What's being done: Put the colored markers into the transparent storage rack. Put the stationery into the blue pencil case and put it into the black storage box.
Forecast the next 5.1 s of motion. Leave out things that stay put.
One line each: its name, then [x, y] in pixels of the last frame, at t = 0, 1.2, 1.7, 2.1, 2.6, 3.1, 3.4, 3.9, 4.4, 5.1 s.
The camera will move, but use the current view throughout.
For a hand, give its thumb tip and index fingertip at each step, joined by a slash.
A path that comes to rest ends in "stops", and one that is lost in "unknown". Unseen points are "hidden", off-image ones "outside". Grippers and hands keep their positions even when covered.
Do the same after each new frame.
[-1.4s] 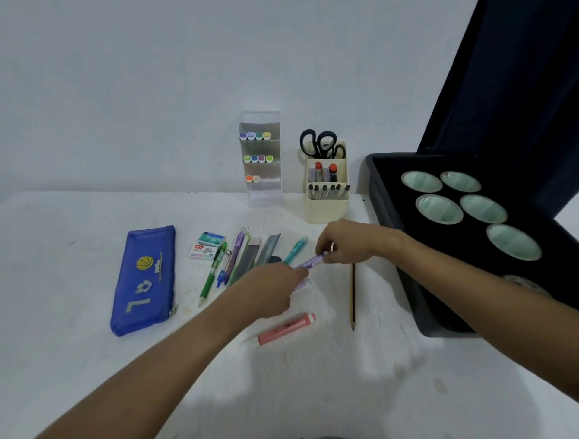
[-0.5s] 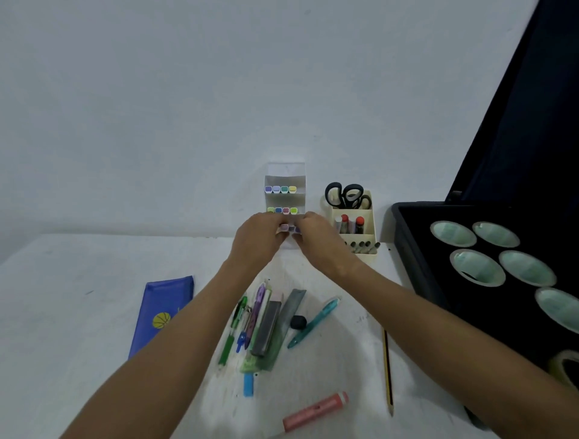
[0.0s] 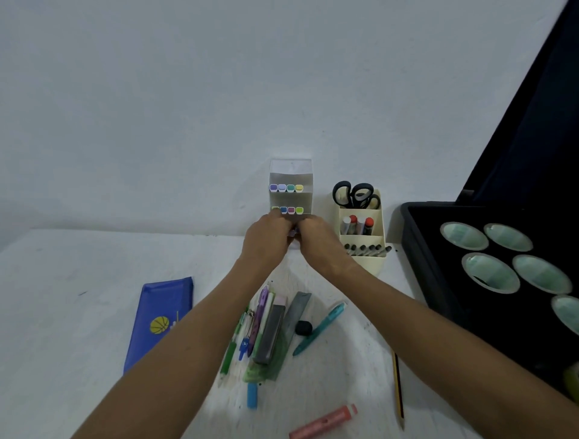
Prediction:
pink marker: [319, 425] [319, 425] [310, 428] [313, 365] [321, 232] [304, 232] hidden hidden hidden [306, 229]
blue pencil case: [159, 326] [159, 326] [159, 326] [159, 326] [159, 326] [159, 326] [159, 326] [159, 326] [159, 326] [151, 357]
left hand: [293, 226]/[290, 219] [284, 266]/[283, 248] [282, 300]/[274, 291] [278, 295]/[269, 298] [269, 285]/[265, 286] [268, 282]/[265, 282] [267, 281]/[265, 282] [267, 280]/[265, 281] [266, 283]/[263, 281] [155, 322]/[135, 314]
right hand: [298, 237]/[293, 229] [298, 287]/[295, 273] [339, 425]/[324, 395] [327, 353]/[323, 348] [333, 227]/[337, 239] [296, 236]/[304, 226] [304, 233]/[303, 221] [304, 226]/[306, 218] [303, 233]/[302, 225] [195, 321]/[205, 326]

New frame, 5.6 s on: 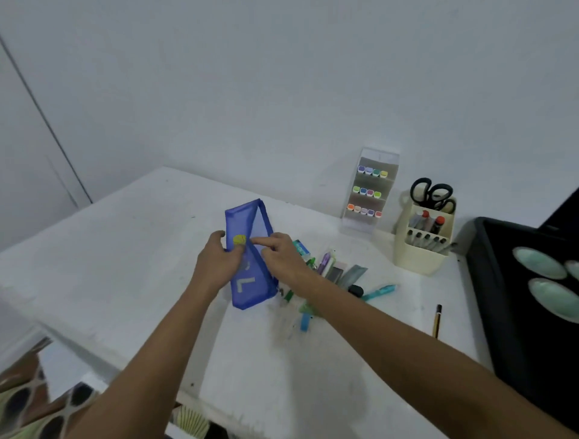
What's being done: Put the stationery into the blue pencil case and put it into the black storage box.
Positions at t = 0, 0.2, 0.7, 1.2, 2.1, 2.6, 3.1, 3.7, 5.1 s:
blue pencil case: [251, 254] [280, 243] [436, 298] [491, 329] [445, 322] [446, 319] [437, 314] [436, 313] [429, 313]
black and yellow pencil: [436, 325] [436, 325] [436, 325] [456, 352] [467, 306] [468, 309] [470, 311] [467, 311] [467, 307]
translucent gray ruler: [349, 279] [349, 279] [349, 279] [349, 279] [349, 279] [367, 280] [372, 272] [440, 305] [440, 306]
teal pen: [376, 293] [376, 293] [376, 293] [376, 293] [376, 293] [376, 293] [376, 293] hidden [396, 267]
left hand: [245, 234]/[226, 231] [275, 220]/[265, 225] [406, 277]/[407, 289] [449, 351]/[428, 347] [440, 298]/[431, 306] [355, 292]/[347, 285] [356, 283]/[351, 282] [423, 290]/[420, 294] [396, 271]/[381, 269]
right hand: [266, 248]/[251, 242] [283, 243]/[287, 222] [470, 296]/[466, 264] [505, 318]/[507, 295] [459, 297]/[451, 294] [457, 292]/[448, 278] [450, 285]/[444, 275] [454, 286]/[440, 279] [449, 286]/[438, 276]

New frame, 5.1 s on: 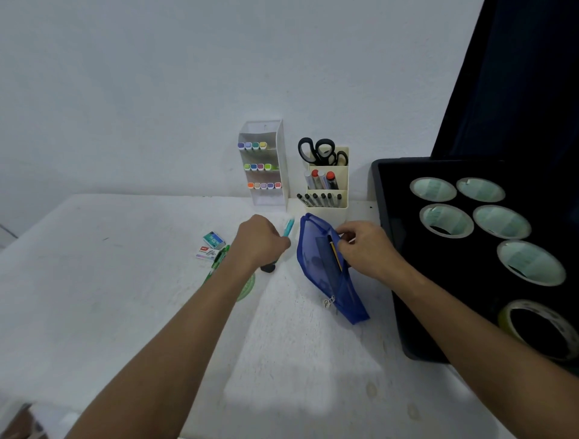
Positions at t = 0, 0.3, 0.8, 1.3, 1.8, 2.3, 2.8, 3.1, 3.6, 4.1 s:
teal pen: [285, 234] [313, 253] [330, 256] [324, 261] [327, 260] stops
flat dark and pink lead case: [245, 262] [245, 262] [245, 262] [245, 262] [248, 250] [307, 257] [317, 267] stops
pale green pen: [232, 261] [232, 261] [232, 261] [232, 261] [232, 261] [232, 261] [232, 261] [232, 261] [241, 252] [282, 251]
left hand: [288, 238]/[279, 239] [315, 253]/[307, 262] [300, 253]/[301, 257] [243, 263]/[237, 263] [242, 265]/[237, 265] [312, 253]/[304, 262] [279, 255]/[277, 256] [230, 256]/[235, 260] [230, 264]/[230, 263] [289, 241]/[282, 245]
right hand: [338, 238]/[332, 230] [340, 239]/[333, 232] [332, 241]/[329, 228] [328, 243]/[324, 228] [332, 242]/[328, 230] [332, 241]/[327, 230] [328, 240]/[323, 231] [326, 242]/[322, 233] [327, 242]/[323, 233] [333, 240]/[326, 234]

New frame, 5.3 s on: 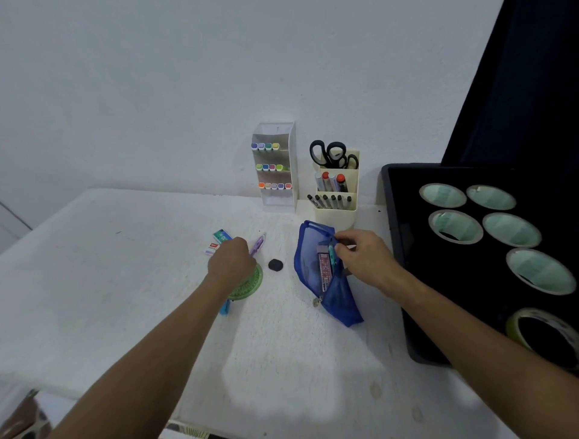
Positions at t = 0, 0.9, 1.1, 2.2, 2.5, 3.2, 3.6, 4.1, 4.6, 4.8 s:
purple pen: [254, 248] [332, 249] [333, 244] [325, 255] [328, 254] [326, 254] [325, 255] [325, 256] [332, 253] hidden
green pen: [220, 270] [220, 270] [220, 270] [227, 258] [238, 250] [335, 253] stops
green protractor: [249, 282] [249, 282] [249, 282] [249, 282] [249, 282] [249, 282] [249, 282] [253, 279] [313, 248] [331, 255]
left hand: [249, 257]/[243, 253] [325, 256]/[320, 261] [324, 251]/[321, 257] [225, 270]/[214, 268] [234, 257]/[230, 259] [318, 256]/[321, 259] [247, 263]/[239, 263] [263, 284]/[241, 268] [308, 244]/[298, 238] [329, 253]/[322, 254]
right hand: [337, 241]/[333, 231] [343, 239]/[334, 236] [341, 239]/[333, 235] [337, 241]/[334, 231] [337, 241]/[334, 231] [341, 240]/[335, 232] [337, 240]/[333, 232] [339, 241]/[333, 234] [349, 239]/[337, 242] [346, 241]/[335, 238]

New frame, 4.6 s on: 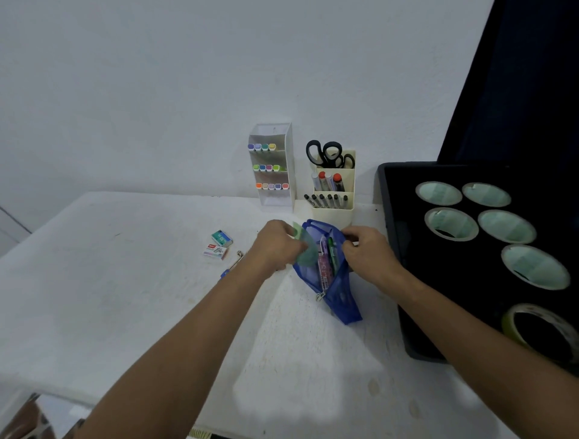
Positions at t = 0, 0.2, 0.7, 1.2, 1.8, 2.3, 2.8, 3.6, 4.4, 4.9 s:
green protractor: [305, 245] [323, 253] [315, 266] [317, 273] [325, 271] [322, 267] [306, 276] [320, 279] [313, 275] [316, 272]
small round black eraser: hidden hidden hidden [273, 265] [313, 245] hidden hidden [323, 237] stops
blue and metal drawing compass: [233, 265] [233, 265] [233, 265] [233, 265] [233, 265] [233, 265] [233, 265] [233, 265] [241, 257] [250, 260]
left hand: [305, 243]/[296, 238] [326, 252]/[319, 253] [278, 257]/[275, 245] [268, 268]/[268, 250] [317, 243]/[308, 250] [291, 249]/[298, 241] [238, 292]/[228, 281] [314, 268]/[313, 266] [236, 257]/[237, 250] [246, 266]/[244, 272]
right hand: [345, 238]/[334, 241] [343, 239]/[332, 237] [330, 240]/[328, 234] [338, 242]/[331, 237] [342, 240]/[333, 235] [333, 242]/[330, 235] [320, 252]/[323, 239] [333, 245]/[332, 235] [326, 249]/[327, 239] [330, 245]/[330, 236]

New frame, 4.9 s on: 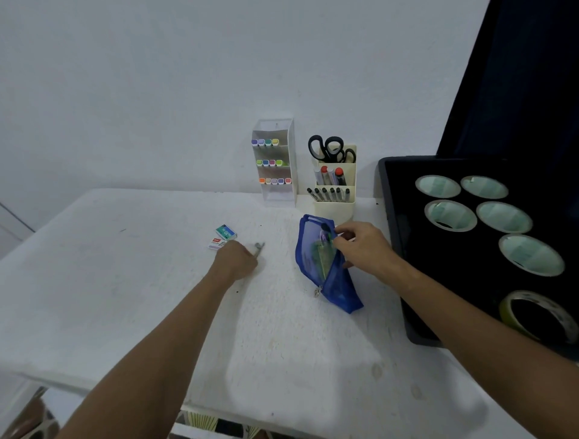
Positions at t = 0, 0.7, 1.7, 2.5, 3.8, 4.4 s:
blue pencil case: [327, 263] [331, 263] [301, 249] [312, 249] [328, 223] [452, 272]
blue and metal drawing compass: [256, 252] [313, 251] hidden hidden hidden hidden
left hand: [251, 258]/[250, 264] [307, 249]/[306, 253] [286, 245]/[286, 244] [334, 215]/[337, 224] [301, 184]/[303, 179] [422, 219]/[425, 200]
right hand: [334, 236]/[333, 228] [346, 232]/[336, 232] [302, 285]/[324, 248] [342, 240]/[341, 238] [350, 236]/[383, 228] [495, 295]/[485, 292]

